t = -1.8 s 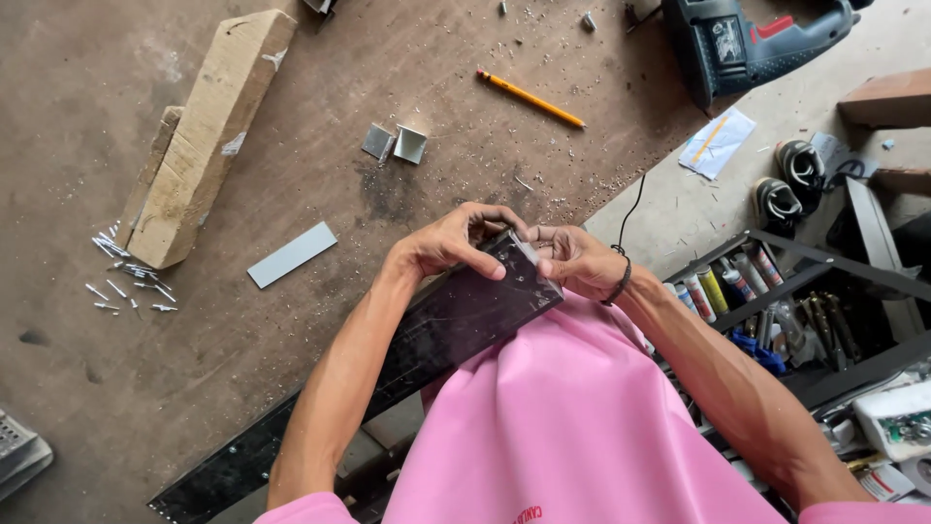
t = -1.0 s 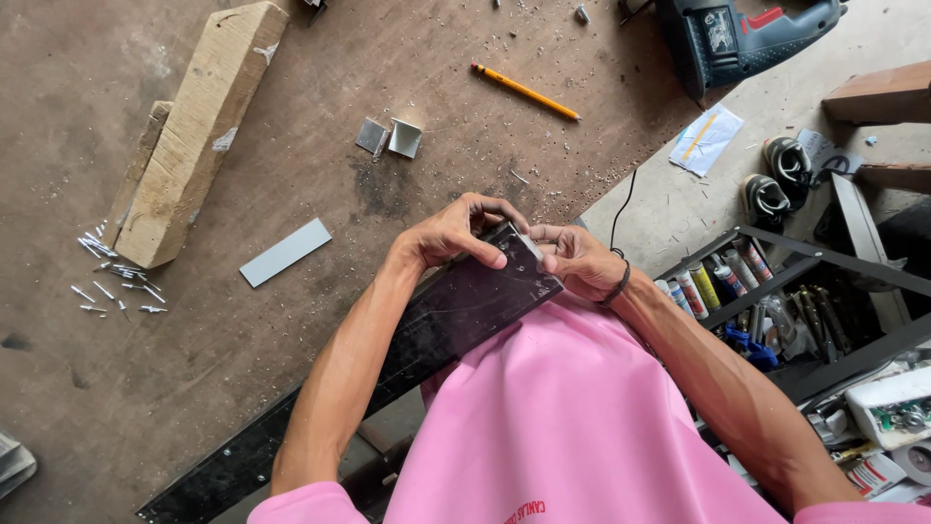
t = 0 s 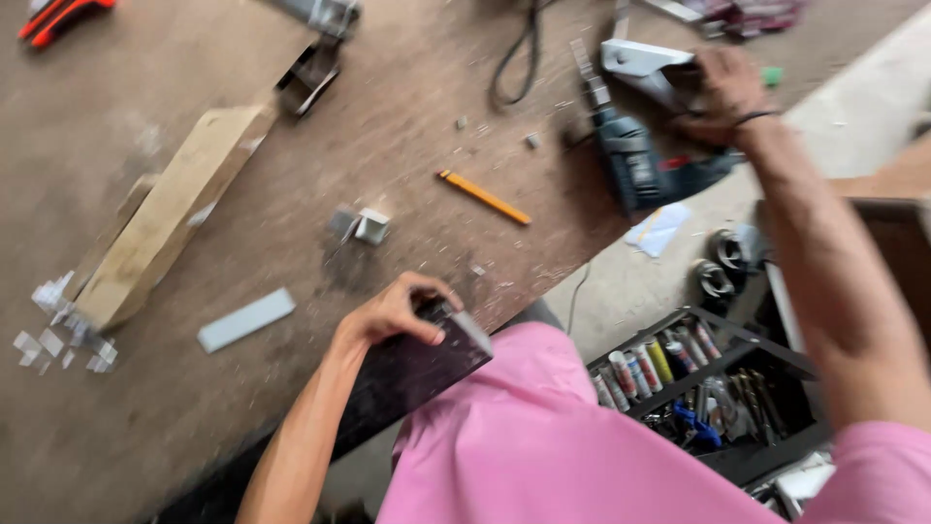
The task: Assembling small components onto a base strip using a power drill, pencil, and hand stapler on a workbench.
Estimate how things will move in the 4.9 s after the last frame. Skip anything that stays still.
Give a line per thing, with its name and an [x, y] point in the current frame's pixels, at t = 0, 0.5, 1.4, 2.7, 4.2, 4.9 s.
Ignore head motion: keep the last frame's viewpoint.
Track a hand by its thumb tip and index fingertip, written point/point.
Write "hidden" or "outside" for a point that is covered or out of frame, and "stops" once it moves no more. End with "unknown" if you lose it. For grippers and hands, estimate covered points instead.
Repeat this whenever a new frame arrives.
long black metal channel: [346, 415] [306, 417] [289, 440] [324, 417] [307, 411] [303, 413]
pink hand rivet gun with green grip: [676, 70] [757, 121] [507, 363] [508, 367] [511, 361] [510, 357]
left hand: [437, 341]/[455, 311] [444, 320]/[461, 288] [446, 332]/[467, 299] [456, 335]/[471, 301] [449, 328]/[468, 299] [445, 326]/[465, 298]
right hand: [677, 127]/[695, 52] [719, 183]/[721, 182] [513, 388]/[512, 360] [521, 400]/[526, 361] [522, 389]/[529, 360] [529, 388]/[521, 343]

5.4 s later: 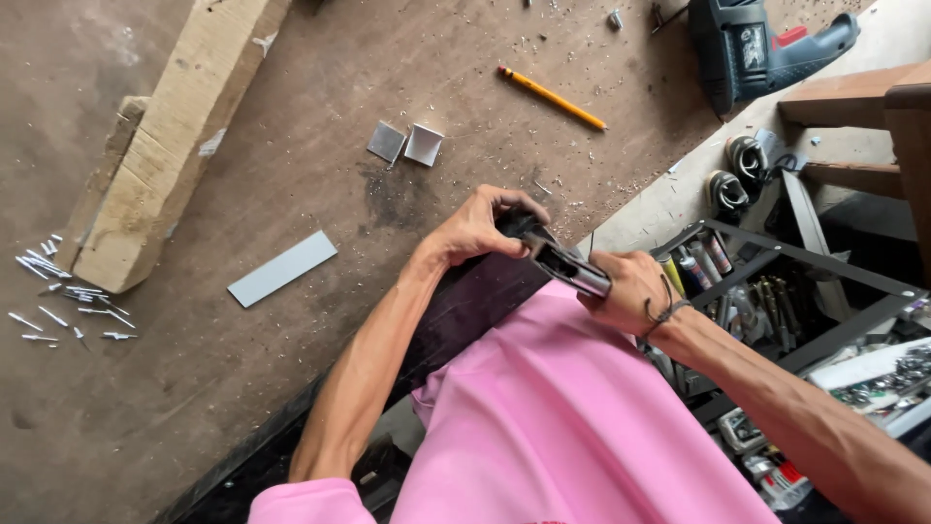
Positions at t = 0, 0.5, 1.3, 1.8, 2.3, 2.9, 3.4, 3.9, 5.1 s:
long black metal channel: [403, 367] [404, 384] [330, 416] [304, 462] [304, 462] [304, 462] [304, 462] [304, 462] [340, 365]
pink hand rivet gun with green grip: [582, 274] [595, 281] [721, 270] [737, 236] [732, 250] [584, 241] [598, 223] [594, 209] [632, 258]
small silver blind rivet: [119, 336] [119, 336] hidden hidden [130, 324] [448, 224] [533, 216] [511, 179] [562, 215]
left hand: [527, 252]/[549, 218] [523, 248]/[542, 215] [517, 227]/[517, 202] [127, 316]/[116, 325] [124, 337]/[112, 340] [466, 232]/[463, 191] [520, 225]/[533, 222] [503, 162]/[493, 170] [539, 243]/[555, 220]
right hand: [584, 294]/[598, 282] [632, 317]/[606, 284] [716, 291]/[725, 278] [720, 210]/[747, 223] [739, 278]/[705, 262] [607, 244]/[577, 266] [615, 228]/[591, 254] [589, 237]/[589, 260] [618, 264]/[625, 283]

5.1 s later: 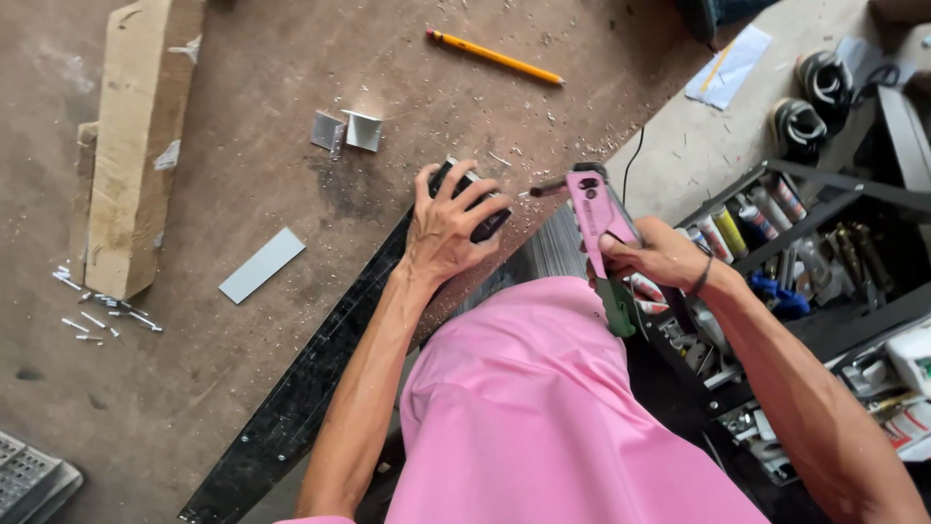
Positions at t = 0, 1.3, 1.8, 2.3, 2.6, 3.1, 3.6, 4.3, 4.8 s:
long black metal channel: [327, 357] [323, 369] [317, 378] [324, 365] [327, 350] [328, 347] [322, 356] [308, 373] [307, 372]
pink hand rivet gun with green grip: [604, 236] [580, 258] [572, 266] [562, 263] [552, 269] [553, 266] [556, 263] [560, 256] [576, 248]
right hand: [585, 243]/[599, 263] [573, 283]/[593, 282] [584, 285]/[587, 257] [576, 286]/[583, 254] [572, 296]/[579, 261] [551, 297]/[569, 278] [551, 291]/[573, 284] [572, 303]/[580, 279] [572, 273]/[592, 268]

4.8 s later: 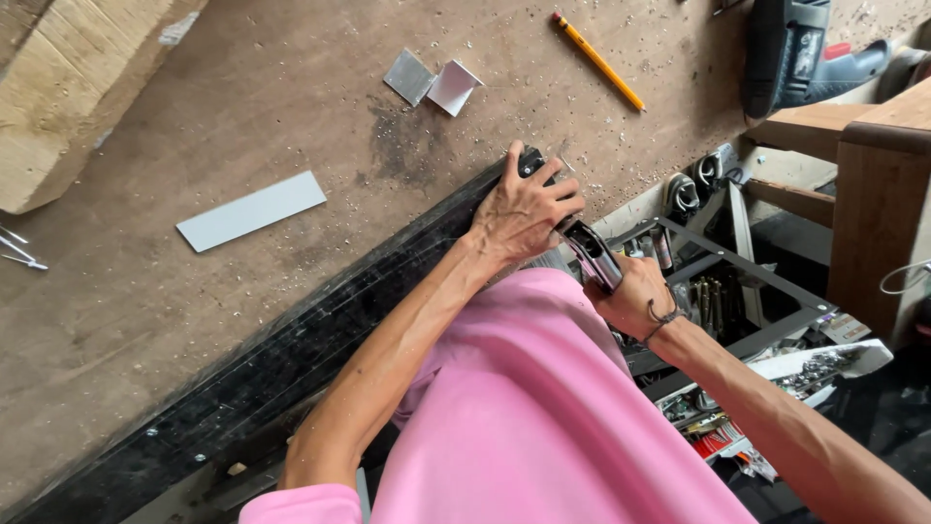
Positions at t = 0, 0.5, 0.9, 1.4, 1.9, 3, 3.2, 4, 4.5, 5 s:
long black metal channel: [298, 352] [302, 355] [359, 306] [322, 332] [289, 395] stops
pink hand rivet gun with green grip: [596, 262] [609, 265] [572, 280] [569, 267] [608, 262] [710, 295] [717, 270] [648, 265] [660, 246] [645, 236]
small silver blind rivet: hidden hidden hidden hidden hidden [53, 262] [339, 219] [630, 238] [572, 142] [564, 156]
left hand: [551, 215]/[576, 206] [556, 220]/[579, 209] [545, 222]/[584, 188] [539, 219]/[563, 183] [342, 273]/[315, 251] [82, 267]/[87, 256] [333, 231]/[330, 218] [620, 232]/[607, 230] [657, 262]/[573, 161] [636, 265]/[569, 164]
right hand: [589, 285]/[608, 283] [610, 305]/[621, 287] [575, 304]/[592, 291] [578, 309]/[586, 286] [621, 303]/[638, 293] [702, 313]/[706, 294] [698, 295]/[718, 310] [661, 283]/[633, 298] [650, 283]/[669, 296] [621, 266]/[636, 272]

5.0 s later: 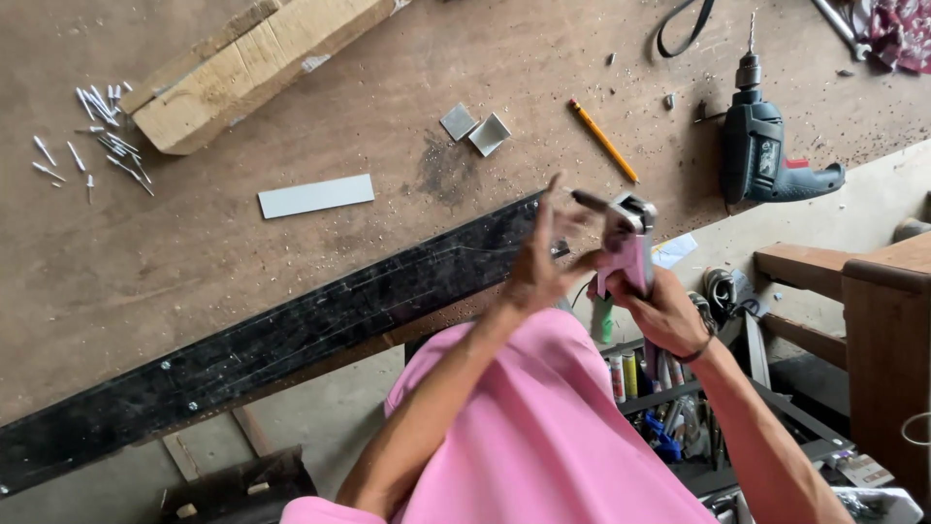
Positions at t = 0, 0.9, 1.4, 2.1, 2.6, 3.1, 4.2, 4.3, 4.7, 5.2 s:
long black metal channel: [291, 335] [281, 334] [280, 329] [284, 330] [286, 325] [284, 328] [281, 337] [279, 339] [269, 343] [293, 338]
pink hand rivet gun with green grip: [626, 265] [598, 271] [607, 266] [623, 274] [607, 262] [625, 272] [601, 265] [615, 272] [582, 257] [701, 333]
left hand: [609, 267]/[564, 184] [516, 275]/[514, 194] [518, 277]/[514, 195] [517, 278]/[514, 196] [517, 275]/[515, 196] [519, 278]/[514, 196] [517, 278]/[513, 197] [517, 276]/[513, 197] [514, 276]/[511, 196] [533, 277]/[515, 194]
right hand: [602, 287]/[617, 298] [590, 293]/[612, 301] [590, 291]/[620, 289] [644, 311]/[645, 304] [595, 286]/[622, 287] [645, 307]/[641, 299] [616, 299]/[631, 287] [640, 310]/[643, 300] [576, 290]/[599, 282] [697, 346]/[720, 367]

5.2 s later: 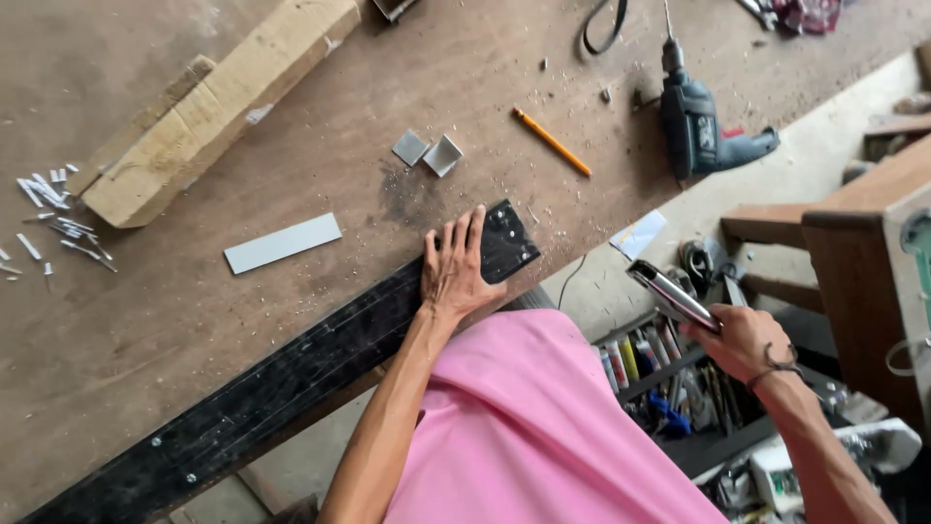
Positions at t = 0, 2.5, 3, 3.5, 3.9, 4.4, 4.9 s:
long black metal channel: [284, 386] outside outside outside outside outside outside
left hand: [513, 280]/[480, 203] outside unknown

